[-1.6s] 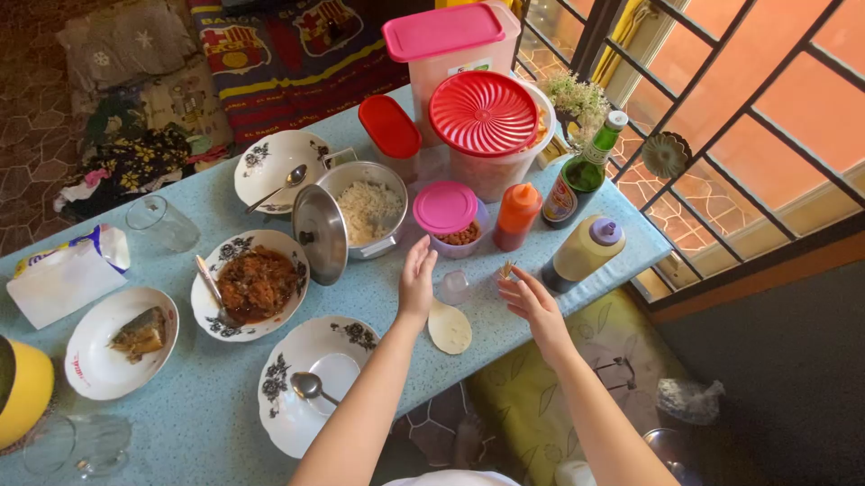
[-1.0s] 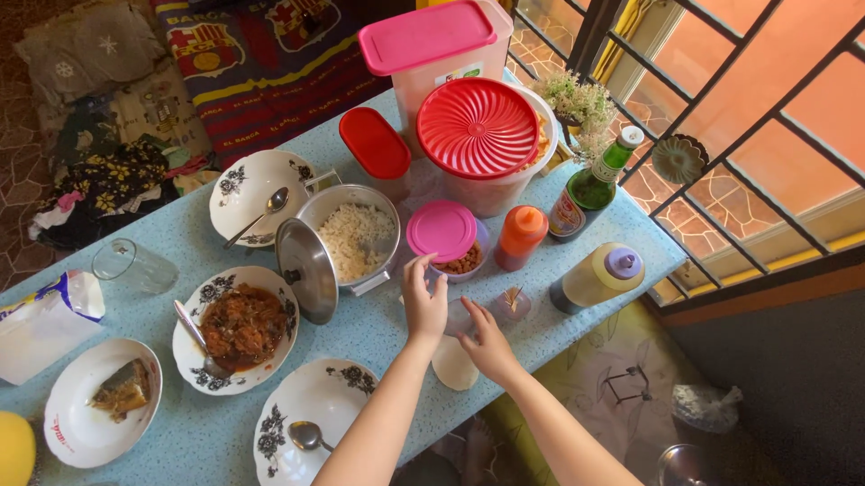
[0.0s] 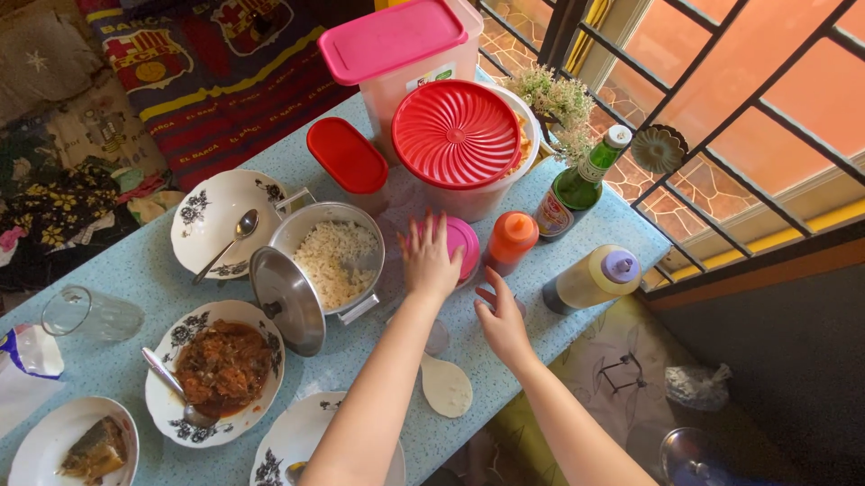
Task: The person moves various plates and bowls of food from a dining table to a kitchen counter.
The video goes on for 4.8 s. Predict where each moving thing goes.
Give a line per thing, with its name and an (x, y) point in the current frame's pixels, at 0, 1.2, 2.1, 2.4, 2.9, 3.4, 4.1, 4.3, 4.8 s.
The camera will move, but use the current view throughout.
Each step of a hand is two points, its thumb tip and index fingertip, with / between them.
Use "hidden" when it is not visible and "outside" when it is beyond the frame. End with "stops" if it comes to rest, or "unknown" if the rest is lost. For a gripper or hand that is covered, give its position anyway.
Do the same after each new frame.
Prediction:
small round pink lid: (446, 248) (431, 276) (431, 279) (442, 293) stops
small clear round container: (462, 278) hidden hidden hidden (446, 330) (446, 330) hidden hidden hidden
round red ribbed lid: (456, 134) (456, 134) (456, 134) (456, 134) (454, 161) (444, 175) (459, 172) stops
left hand: (463, 247)/(440, 210) (455, 284)/(447, 245) (454, 283)/(444, 245) (426, 201)/(431, 197) (418, 199)/(424, 204) (393, 192)/(365, 184) (417, 187)/(380, 151) (445, 164)/(437, 126) (449, 167)/(441, 137)
right hand: (477, 302)/(488, 266) (441, 280)/(442, 245) (439, 276)/(435, 245) (445, 263)/(441, 236) (485, 234)/(479, 206) (497, 176)/(509, 148) (496, 164)/(515, 132) (458, 161)/(457, 129) (453, 167)/(452, 137)

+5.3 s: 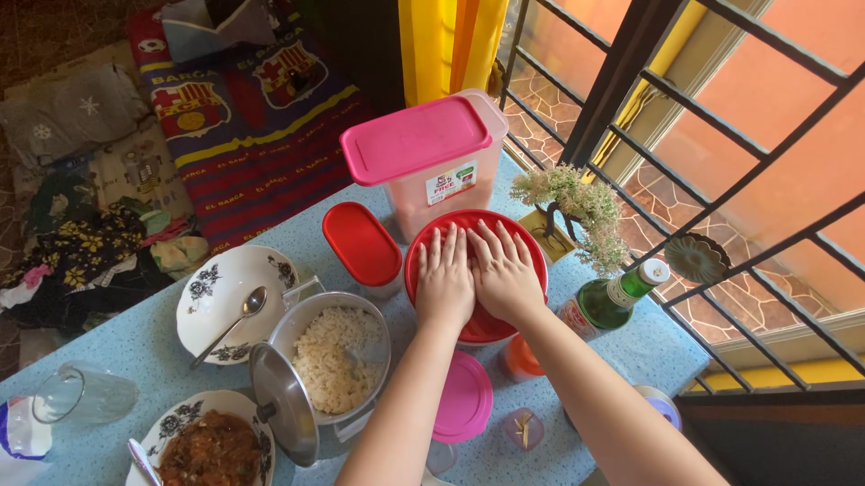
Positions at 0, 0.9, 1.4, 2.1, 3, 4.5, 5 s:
rectangular pink lid: (415, 139) (415, 139) (415, 139) (415, 139) (415, 139) (414, 135) (432, 132)
left hand: (467, 260)/(458, 228) (439, 206)/(430, 229) (433, 208)/(415, 215) (490, 278)/(450, 243) (490, 275)/(452, 240) (375, 184)/(347, 167) (377, 159)/(361, 150)
right hand: (473, 262)/(474, 229) (492, 209)/(504, 227) (493, 211)/(504, 226) (495, 211)/(515, 227) (527, 235)/(532, 241) (491, 158)/(506, 145) (495, 118)/(503, 109)

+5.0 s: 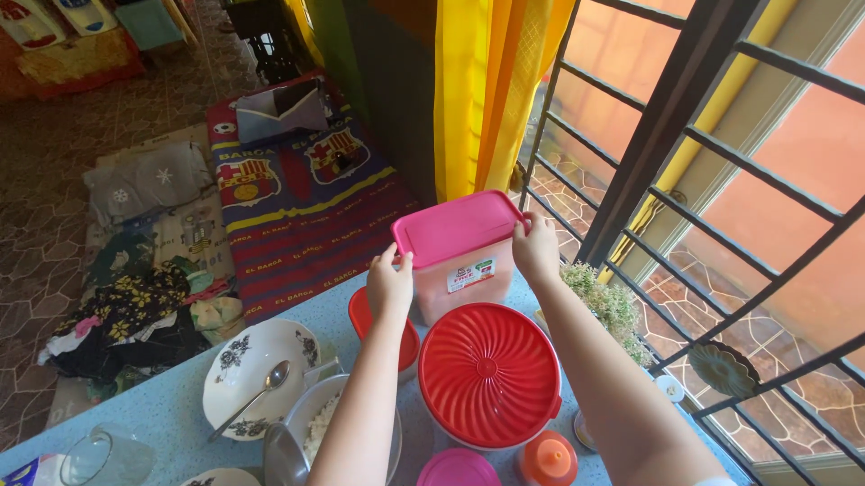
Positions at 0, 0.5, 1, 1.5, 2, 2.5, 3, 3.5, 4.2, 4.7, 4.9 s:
rectangular pink lid: (459, 228) (461, 229) (462, 211) (386, 265) outside outside outside outside outside outside outside
tall translucent container with label: (464, 277) (464, 277) (474, 263) (410, 359) outside outside outside outside outside outside outside
left hand: (408, 254)/(394, 244) (413, 255)/(418, 268) (403, 254)/(408, 253) (240, 344)/(262, 355) outside outside outside outside outside outside outside
right hand: (518, 221)/(526, 213) (517, 225)/(515, 231) (533, 204)/(531, 211) (539, 261)/(525, 252) outside outside outside outside outside outside outside

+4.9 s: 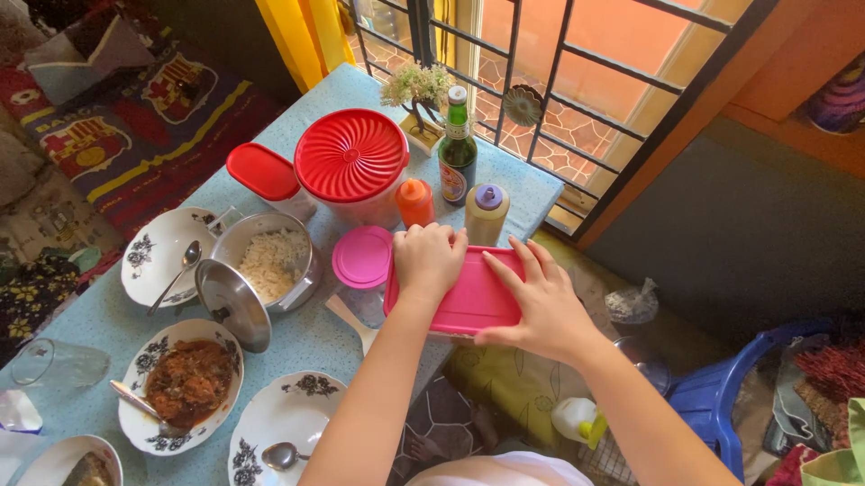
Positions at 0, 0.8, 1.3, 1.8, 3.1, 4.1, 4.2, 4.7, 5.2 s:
rectangular pink lid: (462, 290) (441, 212) outside outside (296, 52) hidden hidden (305, 57) (305, 57)
tall translucent container with label: (459, 328) (441, 298) (231, 58) (279, 62) (299, 97) hidden hidden (306, 99) (306, 99)
empty white floral plate: (288, 432) (288, 432) (288, 432) (288, 432) (288, 432) (288, 432) (288, 432) (288, 432) (316, 444)
metal spoon: (286, 456) (286, 456) (286, 456) (286, 456) (286, 456) (286, 456) (286, 456) (286, 456) (313, 457)
left hand: (463, 231)/(448, 246) (299, 256)/(323, 251) (248, 260)/(270, 254) (297, 237)/(307, 235) (256, 272)/(261, 263) (161, 476)/(166, 463) (161, 483)/(165, 469) (202, 471)/(208, 459) (258, 460)/(270, 453)
right hand: (479, 328)/(491, 250) (524, 309)/(470, 162) (304, 64)/outside (297, 54)/outside (291, 79)/(312, 44) (187, 389)/(182, 365) (202, 391)/(200, 368) (306, 350)/(308, 346) (332, 384)/(344, 365)

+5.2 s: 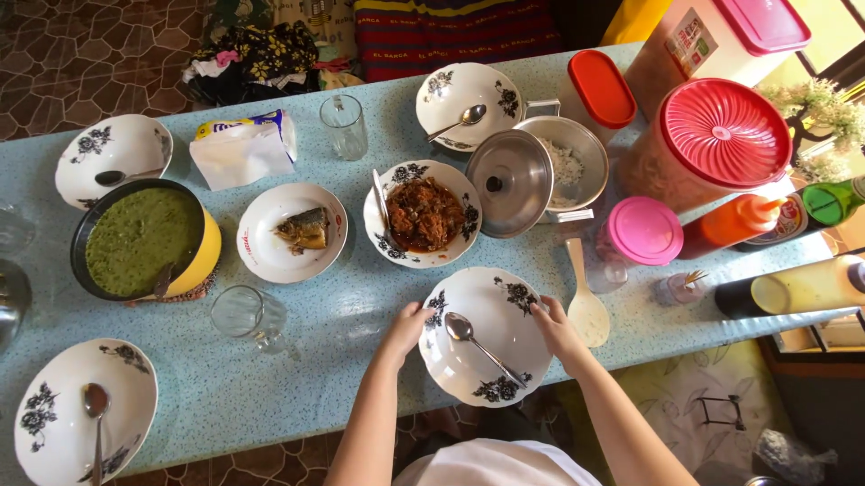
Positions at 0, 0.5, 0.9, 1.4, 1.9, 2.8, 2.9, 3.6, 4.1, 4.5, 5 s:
empty white floral plate: (485, 336) (470, 340) (449, 344) stops
metal spoon: (478, 344) (466, 345) (446, 350) stops
floral bowl of red stew: (423, 213) (423, 213) (423, 213) (423, 213) (423, 213) (425, 213) (426, 212) (419, 216) (413, 218) (399, 214) (346, 225)
metal serving spoon: (383, 205) (383, 205) (383, 205) (383, 205) (383, 205) (384, 206) (384, 207) (378, 212) (372, 214) (351, 216) (293, 231)
metal pot lid with black knob: (508, 182) (508, 182) (508, 182) (508, 182) (508, 182) (508, 182) (508, 182) (508, 182) (508, 182) (498, 195) (460, 204)
left hand: (432, 310)/(433, 311) (423, 318)/(422, 322) (398, 316)/(402, 323) (400, 295)/(401, 288) (421, 267)/(423, 256) (367, 238)/(375, 233) (367, 233)/(364, 233) (359, 239)/(363, 236) (357, 234)/(354, 233) (337, 239)/(332, 233) (278, 258)/(276, 244)
right hand: (534, 304)/(538, 295) (511, 310)/(527, 302) (492, 316)/(506, 304) (521, 285)/(523, 275) (536, 275)/(528, 269) (480, 240)/(469, 237) (475, 236)/(465, 231) (468, 238)/(457, 233) (467, 239)/(454, 240) (505, 234)/(507, 234) (482, 238)/(472, 221)

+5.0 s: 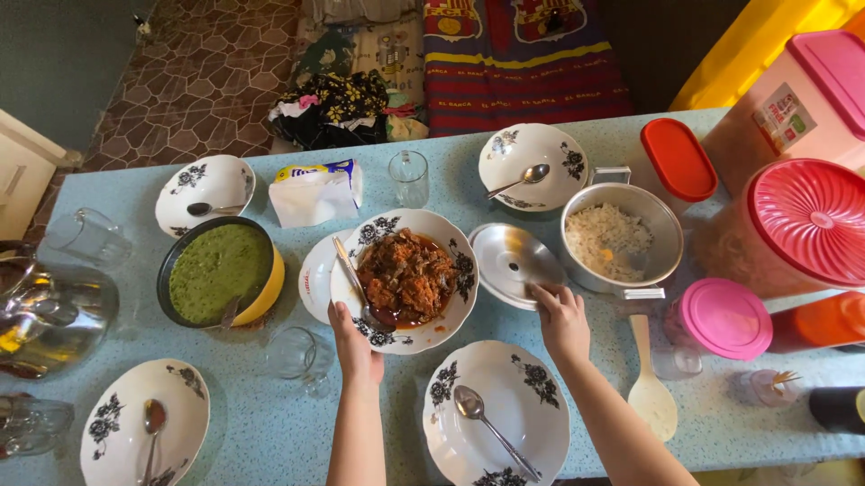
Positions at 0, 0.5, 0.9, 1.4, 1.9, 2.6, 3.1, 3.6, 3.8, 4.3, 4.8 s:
floral bowl of red stew: (406, 281) (407, 294) (435, 315) (342, 356) outside outside outside outside outside outside outside
metal serving spoon: (354, 279) (357, 288) (374, 303) (269, 368) outside outside outside outside outside outside outside
left hand: (338, 304)/(337, 288) (339, 312)/(340, 297) (360, 324)/(360, 309) (264, 395)/(272, 372) outside outside outside outside outside outside outside
right hand: (540, 303)/(531, 284) (541, 317)/(529, 283) (521, 275)/(474, 277) (428, 294)/(394, 294) (118, 399)/(109, 401) outside outside outside outside outside outside

